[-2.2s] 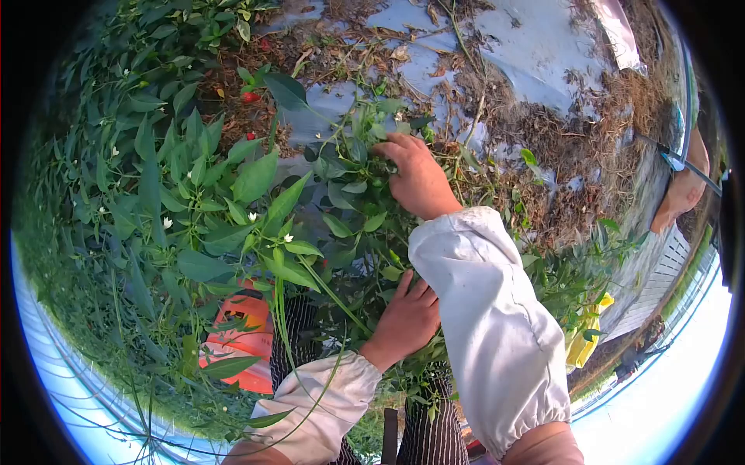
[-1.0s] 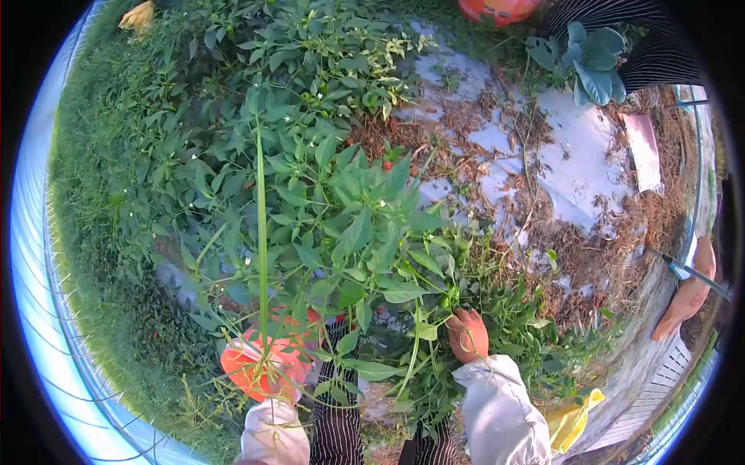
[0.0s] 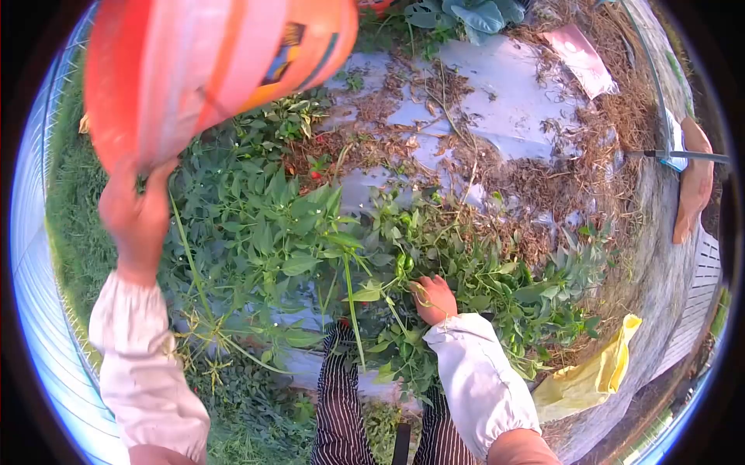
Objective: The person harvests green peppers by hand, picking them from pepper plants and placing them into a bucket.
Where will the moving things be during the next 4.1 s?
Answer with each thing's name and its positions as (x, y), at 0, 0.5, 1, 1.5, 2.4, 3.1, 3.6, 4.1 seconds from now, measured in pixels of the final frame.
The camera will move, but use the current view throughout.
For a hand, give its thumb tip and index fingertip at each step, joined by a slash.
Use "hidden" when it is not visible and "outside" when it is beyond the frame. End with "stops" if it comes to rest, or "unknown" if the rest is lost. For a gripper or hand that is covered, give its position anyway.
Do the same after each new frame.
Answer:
orange plastic bucket: (215, 64) (425, 133) (419, 136) stops
glossy green pepper: (403, 265) (403, 265) (403, 265) (387, 269) (378, 308) hidden hidden hidden
left hand: (162, 164)/(152, 148) (433, 225)/(448, 194) (406, 286)/(403, 286) (400, 291)/(401, 287) (390, 286)/(384, 289) (406, 297)/(404, 294) (416, 298)/(410, 287) (415, 291)/(403, 263)
right hand: (419, 296)/(412, 285) (420, 296)/(412, 280) (422, 297)/(414, 287) (403, 255)/(402, 252) (379, 315)/(379, 303) (380, 276)/(386, 269) (401, 278)/(409, 274) (390, 291)/(397, 282)

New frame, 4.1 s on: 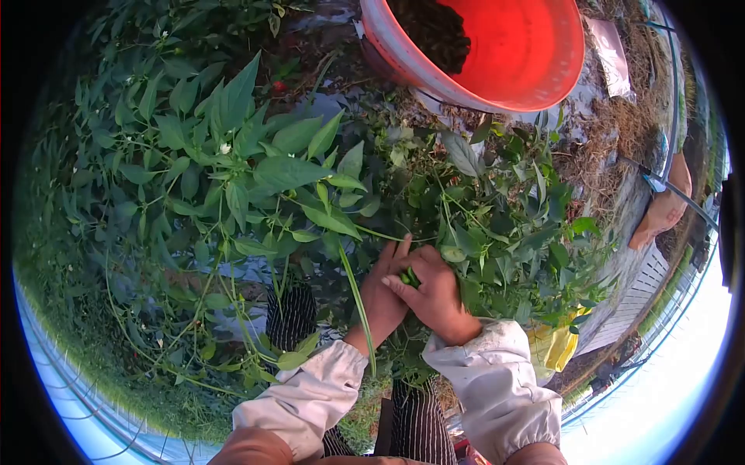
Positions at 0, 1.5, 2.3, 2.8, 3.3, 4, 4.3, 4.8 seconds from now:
dark green pepper: hidden (381, 175) (427, 240) (431, 287) (514, 58) hidden hidden hidden
curved green pepper: hidden (461, 227) (461, 227) (461, 227) (461, 227) (491, 267) hidden hidden
left hand: (416, 277)/(404, 237) (379, 231)/(367, 210) (429, 260)/(433, 246) (427, 261)/(435, 240) (434, 256)/(432, 238) (426, 265)/(428, 249) (436, 249)/(439, 240) (437, 251)/(434, 256)
right hand: (390, 281)/(399, 269) (411, 225)/(418, 208) (498, 235)/(499, 232) (419, 283)/(426, 268) (584, 110)/(597, 106) (468, 264)/(470, 248) (460, 245)/(459, 233) (438, 267)/(447, 243)

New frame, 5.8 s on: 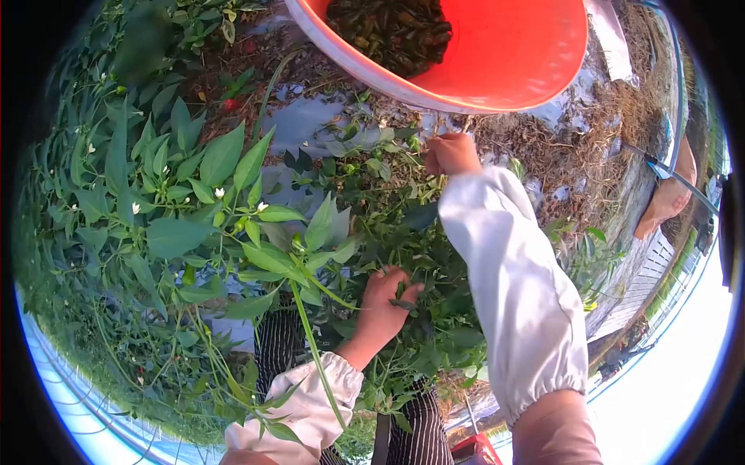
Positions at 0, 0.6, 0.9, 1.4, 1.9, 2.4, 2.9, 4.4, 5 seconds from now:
plump green pepper: hidden hidden hidden hidden (407, 289) (434, 313) (471, 352) (435, 200) (437, 262)
left hand: (417, 291)/(403, 289) (406, 275)/(397, 253) (402, 294)/(415, 264) (413, 310)/(406, 280) (411, 270)/(392, 227) (419, 292)/(422, 284) (419, 300)/(419, 295) (405, 291)/(389, 250) (410, 277)/(416, 243)
right hand: (428, 141)/(427, 150) (447, 188)/(452, 177) (456, 191)/(453, 188) (364, 143)/(381, 140) (445, 222)/(428, 217) (433, 290)/(428, 303) (427, 325)/(434, 343) (420, 215)/(426, 190) (441, 270)/(446, 248)

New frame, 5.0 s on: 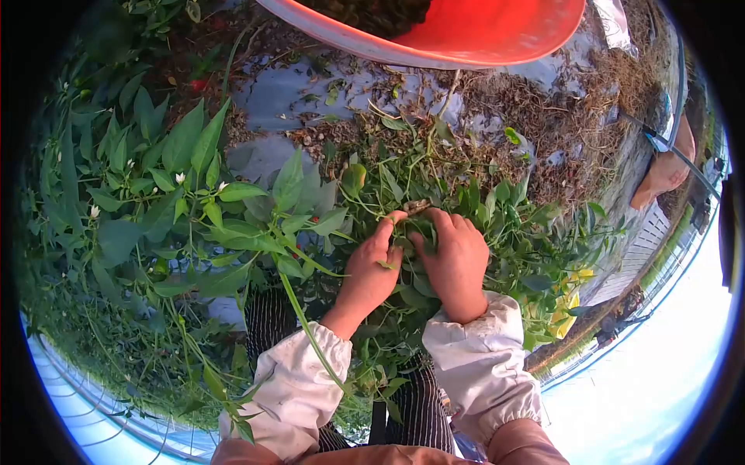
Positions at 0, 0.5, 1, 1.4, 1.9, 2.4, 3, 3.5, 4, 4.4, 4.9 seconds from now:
left hand: (396, 250)/(401, 213) (401, 248)/(408, 228) (407, 250)/(411, 242) (408, 257)/(410, 262) (410, 269)/(407, 262) (390, 265)/(386, 246) (384, 258)/(393, 230) (379, 303)/(379, 258) (275, 436)/(281, 416) (137, 307)/(109, 252) (119, 287)/(103, 267)
right hand: (429, 241)/(433, 217) (490, 230)/(483, 223) (416, 267)/(415, 252) (414, 276)/(422, 274) (359, 108)/(373, 122) (330, 157)/(345, 137) (384, 263)/(390, 252) unknown

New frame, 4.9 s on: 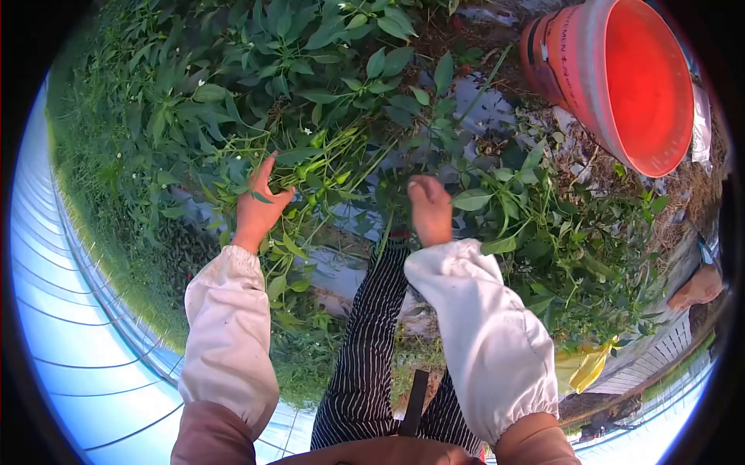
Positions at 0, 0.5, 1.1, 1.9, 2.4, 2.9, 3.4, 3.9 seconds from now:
long green pepper: hidden (314, 144) (314, 144) (423, 142) (589, 166) hidden hidden hidden
left hand: (289, 188)/(274, 160) (290, 189)/(282, 177) (336, 240)/(332, 219) (377, 264)/(372, 247) (345, 239)/(335, 229) (309, 230)/(302, 223) (292, 207)/(291, 205) (288, 208)/(286, 199)
right hand: (412, 184)/(411, 178) (385, 191)/(384, 185) (408, 233)/(410, 229) (367, 226)/(365, 210) (590, 157)/(594, 135) (399, 165)/(398, 168) (422, 99)/(417, 98) (390, 113)/(396, 109)

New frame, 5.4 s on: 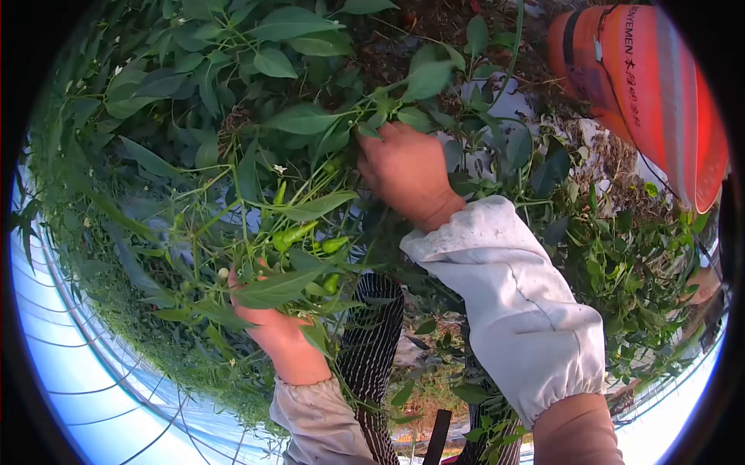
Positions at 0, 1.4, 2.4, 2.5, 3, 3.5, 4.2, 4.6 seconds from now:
left hand: (249, 271)/(248, 255) (374, 294)/(373, 264) (374, 369)/(343, 358) (268, 308)/(225, 301) (326, 245)/(316, 218) (335, 263)/(340, 234) (427, 271)/(417, 240) (398, 262)/(394, 246)

